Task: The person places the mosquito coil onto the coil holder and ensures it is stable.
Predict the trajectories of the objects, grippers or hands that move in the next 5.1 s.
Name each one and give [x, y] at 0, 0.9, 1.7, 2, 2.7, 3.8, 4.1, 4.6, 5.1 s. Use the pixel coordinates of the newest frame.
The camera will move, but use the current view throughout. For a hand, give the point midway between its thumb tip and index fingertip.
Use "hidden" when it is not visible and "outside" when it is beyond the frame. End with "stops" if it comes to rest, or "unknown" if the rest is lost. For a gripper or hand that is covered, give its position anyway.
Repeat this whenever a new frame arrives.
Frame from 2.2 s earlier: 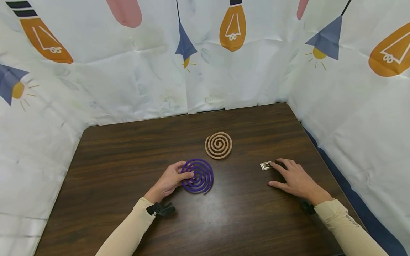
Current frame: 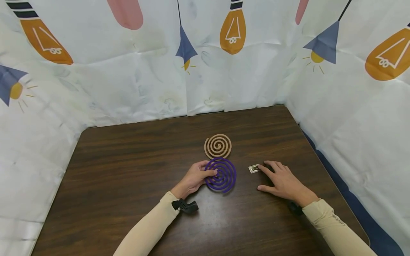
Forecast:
purple spiral mosquito coil: [220, 175] [228, 176] [230, 175] [232, 175] [237, 176] [242, 175] [243, 175] stops
small metal coil holder: [254, 169] [251, 170] [250, 171] [248, 171] [246, 174] stops
left hand: [211, 171] [218, 171] [221, 169] [223, 169] [227, 171] [233, 170] [234, 170] stops
right hand: [254, 178] [251, 180] [248, 181] [247, 182] [245, 184] [247, 186] stops

